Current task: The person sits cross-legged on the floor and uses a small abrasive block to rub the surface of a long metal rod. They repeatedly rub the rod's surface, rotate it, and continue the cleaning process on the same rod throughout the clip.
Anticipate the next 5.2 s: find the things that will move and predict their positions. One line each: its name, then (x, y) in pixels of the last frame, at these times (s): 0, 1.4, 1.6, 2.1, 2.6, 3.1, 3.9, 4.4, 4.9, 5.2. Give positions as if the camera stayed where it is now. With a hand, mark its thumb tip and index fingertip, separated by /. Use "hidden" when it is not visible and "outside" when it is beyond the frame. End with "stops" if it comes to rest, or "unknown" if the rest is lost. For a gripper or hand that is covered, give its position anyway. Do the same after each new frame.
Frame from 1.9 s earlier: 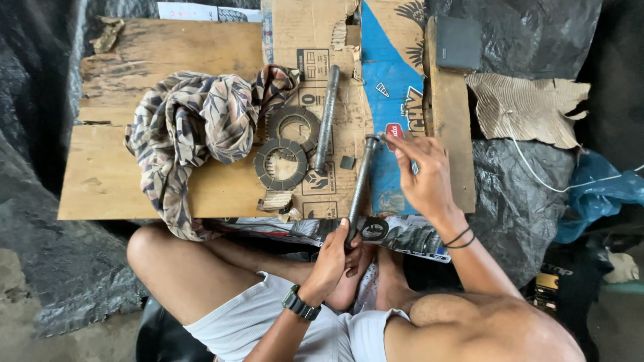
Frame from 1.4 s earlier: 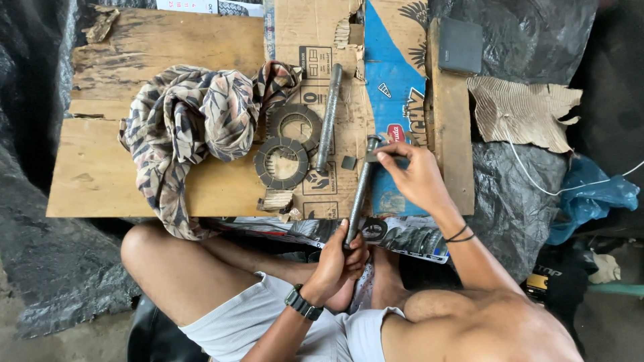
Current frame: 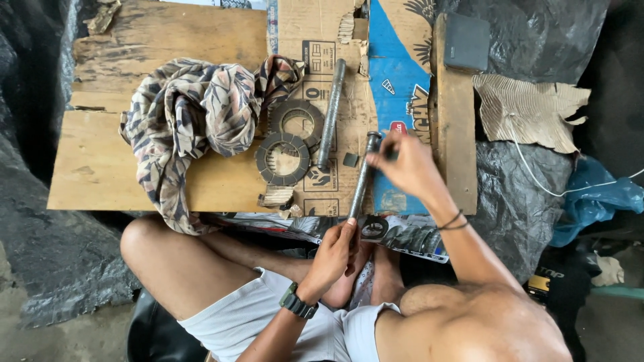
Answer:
long metal rod with flanged head: (361, 186) (363, 174) (356, 183) (366, 175) stops
small dark abrasive block: (382, 156) (386, 130) (387, 133) (391, 139) (390, 149) (391, 146) (393, 140) (385, 153) (389, 145) (391, 141)
left hand: (355, 217)/(357, 243) (358, 209)/(354, 232) (352, 214)/(349, 223) (361, 200)/(358, 232) (359, 200)/(359, 228) (360, 199)/(359, 230) stops
right hand: (367, 167)/(378, 163) (375, 132)/(385, 153) (377, 130)/(388, 150) (377, 139)/(390, 160) (381, 153)/(385, 172) (374, 157)/(377, 177) (382, 145)/(388, 166) (375, 155)/(385, 178) (372, 172)/(384, 194) (381, 144)/(389, 166)

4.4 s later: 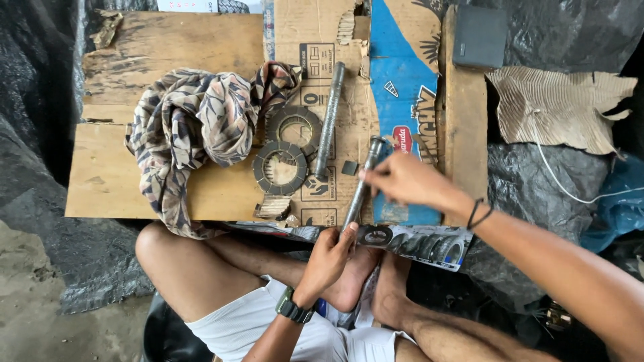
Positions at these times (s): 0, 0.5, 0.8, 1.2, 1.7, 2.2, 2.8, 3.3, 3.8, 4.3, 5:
long metal rod with flanged head: (359, 193) (358, 193) (359, 194) (360, 193) (363, 194) (361, 193) (365, 194) (368, 194) (372, 193) (376, 197) (380, 199)
small dark abrasive block: (375, 174) (379, 166) (382, 162) (377, 171) (381, 167) (383, 158) (384, 172) (386, 174) (387, 181) (391, 182) (404, 172)
right hand: (365, 177)/(376, 200) (361, 195)/(374, 218) (371, 165)/(380, 187) (365, 177)/(374, 199) (369, 173)/(379, 197) (371, 166)/(381, 189) (370, 175)/(383, 200) (372, 177)/(385, 201) (374, 182)/(388, 206) (379, 182)/(393, 206) (389, 177)/(404, 202)

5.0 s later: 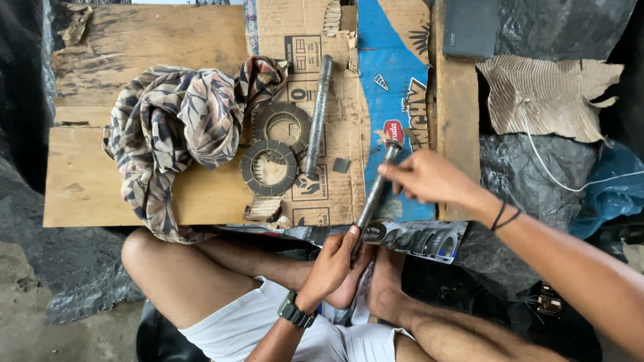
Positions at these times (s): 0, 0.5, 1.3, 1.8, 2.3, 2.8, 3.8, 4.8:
long metal rod with flanged head: (373, 196) (379, 199) (386, 203) (389, 203) (390, 204) (357, 188) (367, 152) (369, 144)
small dark abrasive block: (396, 168) (402, 166) (396, 200) (404, 197) (408, 200) (395, 155) (407, 137) (379, 138)
left hand: (356, 226)/(356, 260) (362, 229)/(358, 267) (369, 233)/(362, 259) (373, 233)/(369, 262) (373, 234)/(373, 260) (355, 229)/(361, 248) (356, 183)/(342, 181) (352, 189)/(337, 186)
right hand: (382, 173)/(397, 199) (387, 174)/(401, 197) (380, 199)/(399, 226) (391, 199)/(406, 223) (393, 202)/(406, 228) (399, 165)/(396, 166) (412, 152)/(408, 133) (379, 147)/(373, 137)

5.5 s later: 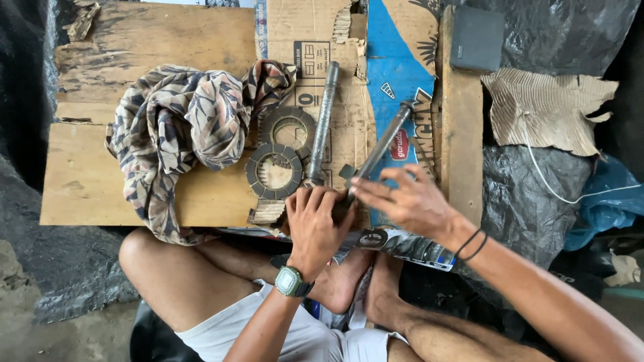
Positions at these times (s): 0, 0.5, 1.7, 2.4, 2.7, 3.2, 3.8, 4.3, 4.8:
small dark abrasive block: (366, 187) hidden hidden (400, 148) (395, 152) (387, 158) (375, 173) (365, 185) (363, 184)
right hand: (377, 194)/(362, 189) (382, 186)/(366, 179) (376, 195)/(363, 191) (400, 164)/(385, 156) (386, 185)/(368, 181) (390, 171)/(373, 166) (379, 181)/(363, 179) (376, 189)/(356, 188) (376, 191)/(357, 189)

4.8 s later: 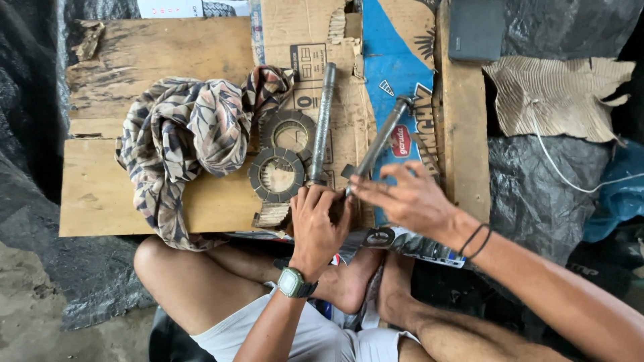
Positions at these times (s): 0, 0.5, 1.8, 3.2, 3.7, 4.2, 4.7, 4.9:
small dark abrasive block: (364, 184) hidden hidden (386, 142) hidden hidden hidden (379, 148)
right hand: (378, 190)/(358, 189) (380, 184)/(357, 181) (375, 177)/(359, 175) (388, 153)/(369, 151) (388, 164)/(364, 162) (379, 171)/(363, 170) (373, 182)/(357, 181) (385, 160)/(365, 157)

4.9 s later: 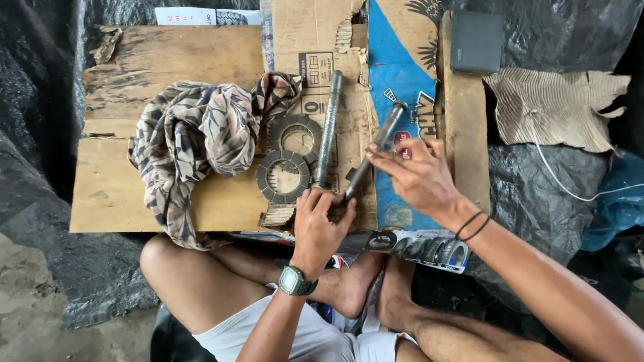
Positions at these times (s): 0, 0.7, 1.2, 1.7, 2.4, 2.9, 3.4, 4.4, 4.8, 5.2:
small dark abrasive block: (383, 152) hidden hidden hidden (368, 186) (366, 183) (363, 182) (360, 184) (376, 161) (392, 138)
right hand: (389, 163)/(370, 160) (376, 187)/(356, 183) (374, 184)/(359, 182) (378, 174)/(362, 171) (375, 196)/(363, 193) (376, 193)/(356, 188) (373, 192)/(356, 190) (366, 191)/(352, 188) (376, 178)/(359, 173) (390, 153)/(378, 151)

